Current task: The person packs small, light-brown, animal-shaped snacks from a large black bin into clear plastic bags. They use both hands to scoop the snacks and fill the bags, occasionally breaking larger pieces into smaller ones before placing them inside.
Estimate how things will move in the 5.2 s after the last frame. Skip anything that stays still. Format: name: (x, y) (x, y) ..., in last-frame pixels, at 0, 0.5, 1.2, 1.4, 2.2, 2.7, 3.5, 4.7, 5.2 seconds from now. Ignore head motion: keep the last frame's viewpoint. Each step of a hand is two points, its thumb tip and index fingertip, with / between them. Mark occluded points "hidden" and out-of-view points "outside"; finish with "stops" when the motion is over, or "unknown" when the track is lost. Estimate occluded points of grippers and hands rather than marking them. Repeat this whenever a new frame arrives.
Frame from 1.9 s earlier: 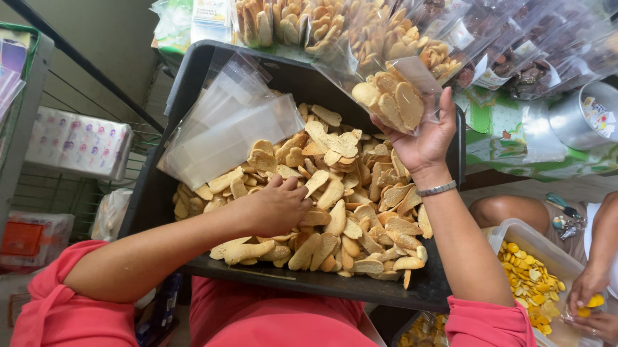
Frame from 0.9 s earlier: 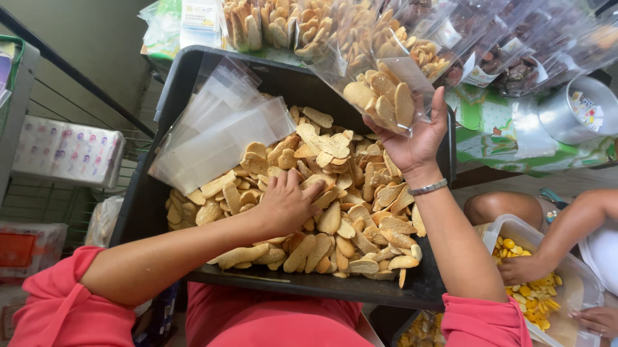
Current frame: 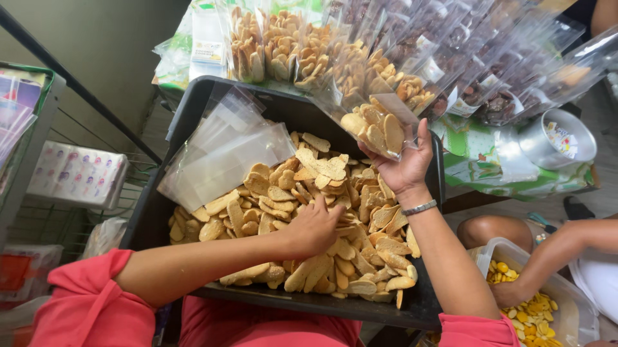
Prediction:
clear plastic bag of snacks: (375, 123) (375, 121) (329, 155) (328, 148) (329, 164) (330, 169) (326, 167) (340, 162) (335, 164)
handful of light-brown snacks: (342, 220) (291, 118) hidden hidden hidden hidden hidden hidden hidden
left hand: (330, 229)/(337, 210) (288, 133)/(271, 113) (308, 161)/(324, 139) (302, 147)/(309, 121) (303, 164)/(325, 149) (311, 187)/(324, 166) (316, 163)/(326, 159) (313, 184)/(314, 180) (309, 169)/(321, 162)
right hand: (428, 120)/(390, 108) (429, 117)/(393, 102) (380, 132)/(351, 125) (380, 129)/(351, 126) (363, 138)/(333, 138) (360, 141)/(332, 138) (357, 140)/(335, 130) (378, 132)/(353, 129) (370, 139)/(345, 130)

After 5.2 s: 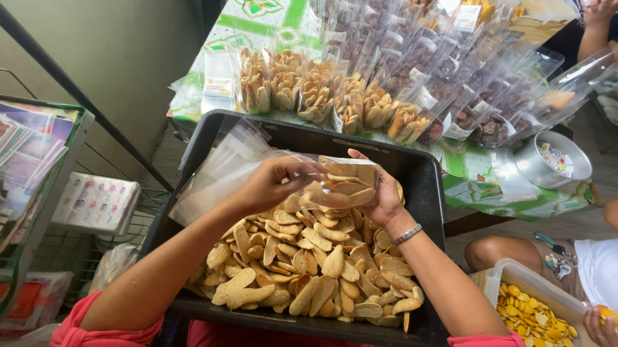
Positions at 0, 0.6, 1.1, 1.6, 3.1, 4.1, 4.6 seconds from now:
clear plastic bag of snacks: (338, 183) (322, 200) (321, 193) (323, 186) (329, 191) (323, 190) (320, 191)
left hand: (313, 187)/(325, 181) (324, 209)/(343, 189) (322, 195)/(340, 183) (296, 196)/(329, 182) (308, 191)/(322, 184) (317, 192)/(312, 182) (313, 186)/(315, 184)
right hand: (370, 159)/(347, 151) (345, 181)/(330, 159) (354, 163)/(331, 156) (362, 156)/(325, 155) (353, 166)/(322, 180) (362, 166)/(324, 173) (354, 166)/(331, 168)

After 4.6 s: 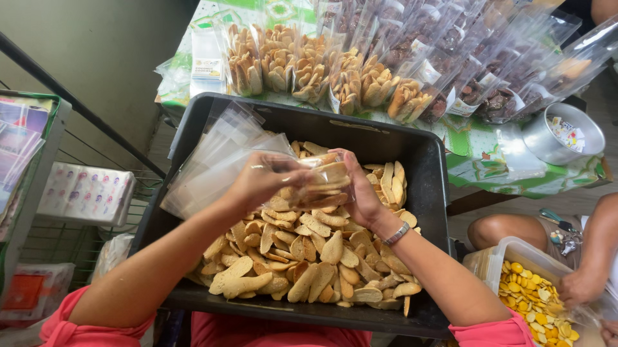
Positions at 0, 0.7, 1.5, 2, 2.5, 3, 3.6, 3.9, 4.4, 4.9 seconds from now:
clear plastic bag of snacks: (315, 180) (317, 180) (321, 177) (329, 170) (352, 138) (361, 134) (389, 119) (388, 123) (378, 123) (372, 126)
left hand: (307, 175)/(309, 173) (292, 173)/(308, 150) (290, 169)/(300, 157) (258, 143)/(265, 133) (319, 225)/(320, 211) (286, 173)/(289, 176) (280, 171)/(281, 168) (287, 202)/(286, 189) (294, 212)/(297, 193) (320, 240)/(330, 217)
right hand: (350, 153)/(327, 156) (364, 141)/(319, 167) (366, 144)/(331, 144) (362, 144)/(330, 158) (389, 139)/(356, 128) (391, 139)/(371, 126) (421, 128)/(397, 118) (421, 129)/(396, 121) (410, 129)/(386, 124) (404, 131)/(382, 125)

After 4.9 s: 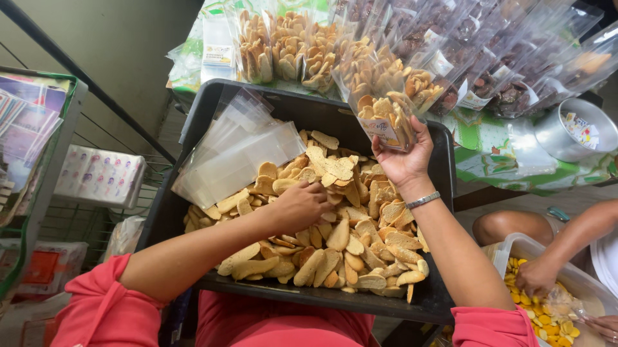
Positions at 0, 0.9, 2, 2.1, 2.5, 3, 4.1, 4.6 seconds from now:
clear plastic bag of snacks: (383, 114) (359, 148) (359, 135) (366, 129) (388, 80) (396, 90) (388, 83) (388, 83)
clump of stuck-together snacks: (330, 167) (330, 167) (330, 167) (330, 167) (330, 167) (359, 156) (299, 137) (324, 136)
left hand: (327, 227)/(337, 205) (314, 163)/(325, 141) (323, 184)/(343, 138) (352, 133)/(375, 101) (435, 28)/(435, 30) (404, 92)/(414, 74) (310, 161)/(306, 124) (335, 210)/(361, 190)
right hand: (417, 119)/(393, 114) (411, 119)/(375, 112) (394, 123)/(357, 129) (387, 126)/(349, 128) (365, 150)/(365, 160) (339, 187)/(343, 152) (345, 169)/(338, 129) (345, 159)/(347, 130)

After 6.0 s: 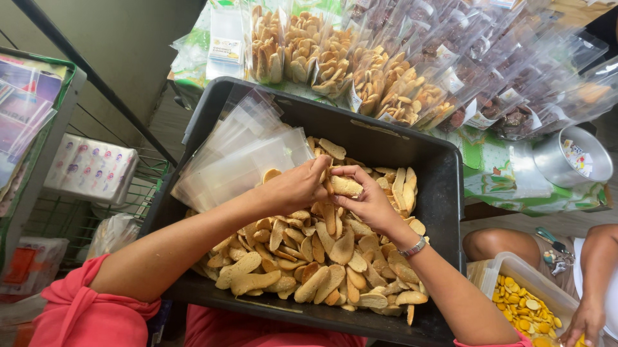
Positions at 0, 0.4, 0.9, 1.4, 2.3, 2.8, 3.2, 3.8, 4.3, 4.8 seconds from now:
clump of stuck-together snacks: (340, 184) (346, 185) (343, 188) (347, 188) (346, 177) (354, 200) (348, 184) (352, 188) (340, 202) (335, 192)
left hand: (329, 195)/(326, 168) (323, 184)/(333, 161) (327, 194)/(332, 168) (337, 199)/(333, 170) (325, 189)/(327, 178) (343, 229)/(339, 202) (343, 202)/(338, 179) (341, 204)/(339, 189) (336, 195)/(331, 189) (320, 205)/(327, 174)
right hand: (334, 198)/(332, 174) (343, 198)/(338, 174) (338, 201)/(335, 178) (339, 199)/(337, 174) (344, 198)/(344, 163) (350, 197)/(345, 177) (344, 191)/(342, 161) (341, 199)/(337, 167) (335, 208)/(322, 184) (347, 183)/(348, 173)

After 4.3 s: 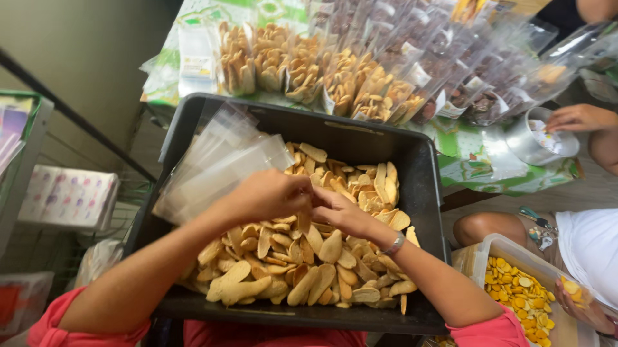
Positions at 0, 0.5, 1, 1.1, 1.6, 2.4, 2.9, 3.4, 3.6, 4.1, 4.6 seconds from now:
clump of stuck-together snacks: (307, 202) (309, 191) (317, 177) (320, 178) (336, 181) (325, 174) (322, 185) (342, 183) (358, 176) (331, 202) (335, 216)
left hand: (311, 196)/(306, 191) (299, 208)/(303, 177) (316, 186)/(313, 156) (317, 192)/(316, 164) (315, 195)/(319, 158) (316, 188)/(306, 160) (313, 198)/(309, 176) (307, 185)/(309, 172) (317, 192)/(310, 189) (322, 235)/(335, 209) (323, 204)/(319, 197)
right hand: (313, 210)/(298, 187) (323, 184)/(324, 174) (315, 202)/(313, 158) (321, 203)/(314, 159) (344, 183)/(312, 170) (326, 183)/(316, 154) (314, 186)/(307, 169) (347, 161)/(326, 154) (378, 142)/(342, 140) (334, 167)/(302, 194) (331, 170)/(302, 194)

